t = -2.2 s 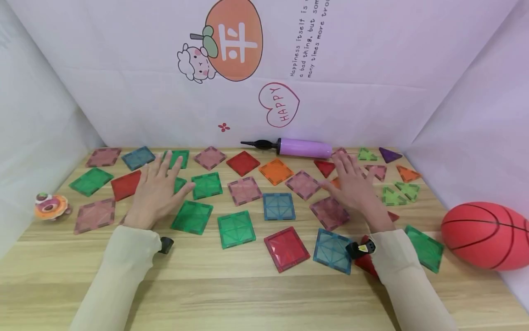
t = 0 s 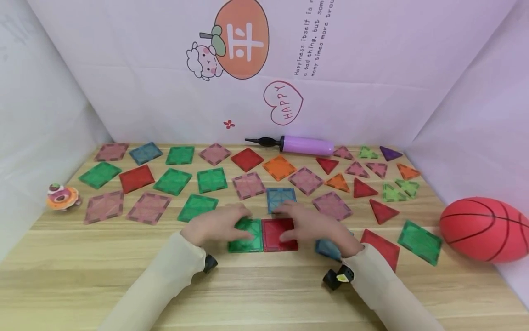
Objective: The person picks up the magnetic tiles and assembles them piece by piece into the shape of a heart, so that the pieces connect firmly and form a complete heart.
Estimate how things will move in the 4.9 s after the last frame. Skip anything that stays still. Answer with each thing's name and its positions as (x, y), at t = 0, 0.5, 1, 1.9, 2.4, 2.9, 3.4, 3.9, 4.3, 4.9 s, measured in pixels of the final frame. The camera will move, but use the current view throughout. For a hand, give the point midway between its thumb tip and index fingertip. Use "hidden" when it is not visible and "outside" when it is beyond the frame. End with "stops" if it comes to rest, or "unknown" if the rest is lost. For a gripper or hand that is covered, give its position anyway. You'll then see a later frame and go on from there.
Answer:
green square magnetic tile: (246, 235) (246, 236) (245, 235) (248, 223) stops
red square magnetic tile: (279, 234) (279, 235) (278, 234) (279, 223) stops
pink square magnetic tile: (249, 186) (248, 185) (244, 206) (247, 195) stops
pink square magnetic tile: (306, 180) (306, 180) (306, 180) (300, 179) (292, 183) stops
green square magnetic tile: (198, 208) (198, 208) (198, 208) (198, 208) (198, 208) (198, 208) (202, 209) (204, 210) (215, 199) (237, 189)
left hand: (258, 227) (253, 201) (245, 227) unknown
right hand: (281, 224) (281, 207) (277, 220) (307, 186) (296, 182) (298, 187) stops

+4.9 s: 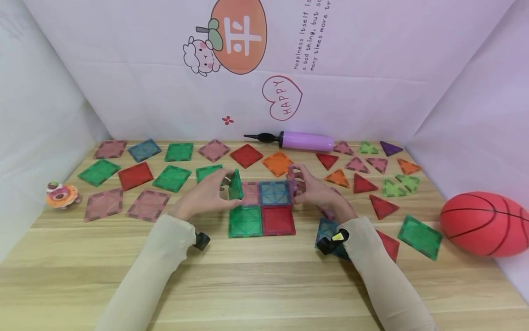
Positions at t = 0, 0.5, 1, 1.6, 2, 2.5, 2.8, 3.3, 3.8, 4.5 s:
green square magnetic tile: (236, 187) (247, 178) (260, 170) (277, 171) stops
green square magnetic tile: (208, 173) (208, 173) (208, 173) (208, 173) (208, 173) (208, 173) (214, 175) (216, 174) (234, 170) (244, 169)
left hand: (244, 187) (257, 179) (266, 167) (278, 162) (272, 167) (249, 168) (222, 171) (221, 173) (238, 170) (249, 165)

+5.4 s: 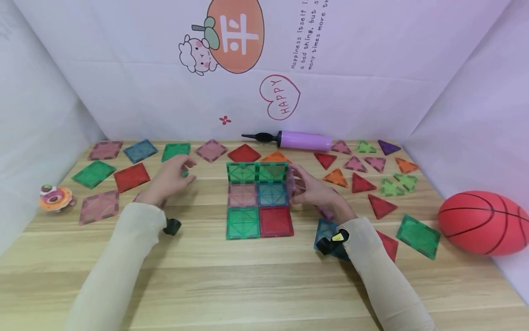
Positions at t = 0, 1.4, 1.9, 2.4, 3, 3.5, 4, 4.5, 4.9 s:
red square magnetic tile: (276, 222) (276, 222) (276, 222) (276, 222) (276, 222) (276, 222) (276, 222) (276, 222) (271, 209)
pink square magnetic tile: (243, 195) (243, 195) (243, 195) (243, 195) (243, 195) (243, 195) (243, 195) (243, 195) (227, 202)
blue square magnetic tile: (272, 194) (272, 194) (272, 194) (272, 194) (272, 194) (272, 194) (272, 194) (272, 194) (254, 189)
pink square magnetic tile: hidden (289, 183) (288, 182) (288, 182) (288, 182) (288, 182) (288, 182) (288, 182) (269, 172)
green square magnetic tile: (273, 172) (273, 172) (273, 172) (273, 172) (273, 172) (273, 172) (273, 172) (273, 172) (247, 169)
green square magnetic tile: (242, 173) (242, 173) (242, 173) (242, 173) (242, 173) (242, 173) (242, 173) (238, 175) (221, 180)
pink square magnetic tile: hidden (163, 207) (186, 203) (242, 195) (290, 204) (292, 208) (293, 211) (292, 211) (287, 192)
left hand: (201, 170) (166, 207) (187, 196) (241, 197) (293, 215) (301, 223) (250, 178) (234, 170) (219, 181)

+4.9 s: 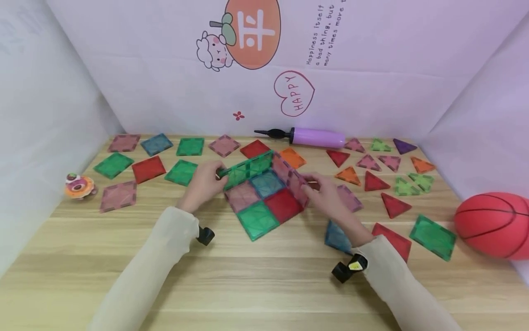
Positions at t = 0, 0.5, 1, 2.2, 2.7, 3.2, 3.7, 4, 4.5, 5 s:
green square magnetic tile: (258, 221) (279, 218) (286, 214) stops
red square magnetic tile: (283, 205) (282, 191) stops
pink square magnetic tile: (242, 196) (248, 213) (254, 214) stops
blue square magnetic tile: (267, 184) (254, 186) stops
pink square magnetic tile: (282, 168) (258, 166) stops
green square magnetic tile: (260, 165) (241, 171) stops
green square magnetic tile: (235, 175) (233, 194) (237, 198) stops
pink square magnetic tile: (299, 188) (285, 169) stops
pink square magnetic tile: (348, 199) (348, 199) (348, 199) (334, 199) (307, 181) (298, 176) stops
blue square magnetic tile: (339, 237) (339, 237) (339, 237) (339, 237) (339, 237) (339, 237) (339, 237) (339, 237) (340, 239) (307, 205)
left hand: (232, 176) (239, 203) (246, 195) stops
right hand: (306, 180) (292, 161) (287, 159) (334, 201) (310, 174) (303, 172) (308, 178) (327, 206) (332, 233) (313, 200)

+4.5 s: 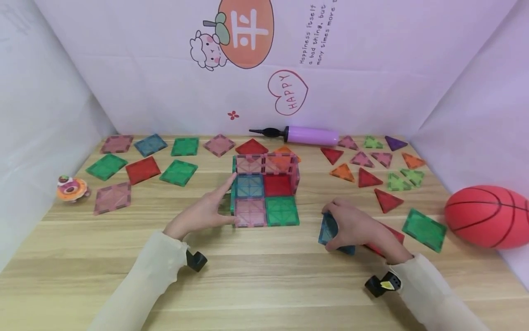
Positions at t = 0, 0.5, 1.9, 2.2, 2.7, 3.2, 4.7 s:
blue square magnetic tile: (335, 233) (302, 200) (301, 198) (300, 196) (299, 196) (301, 197) (303, 198)
green square magnetic tile: (179, 173) (179, 173) (182, 171) (183, 171) (191, 173) (194, 173) (286, 216)
left hand: (242, 194) (241, 195) (189, 164) (186, 163) (196, 169) (196, 167) (294, 208)
right hand: (328, 229) (308, 197) (303, 197) stops

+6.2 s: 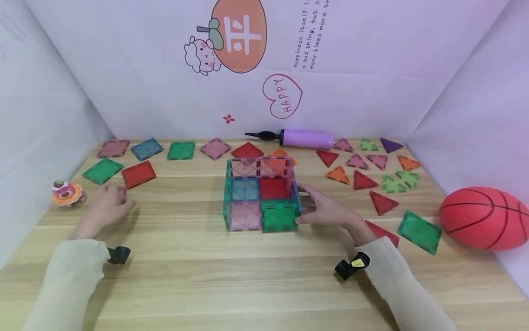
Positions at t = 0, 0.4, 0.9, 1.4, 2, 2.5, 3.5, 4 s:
pink square magnetic tile: hidden (113, 201) (153, 204) (158, 203) (175, 211) (185, 211) (249, 221) (249, 222)

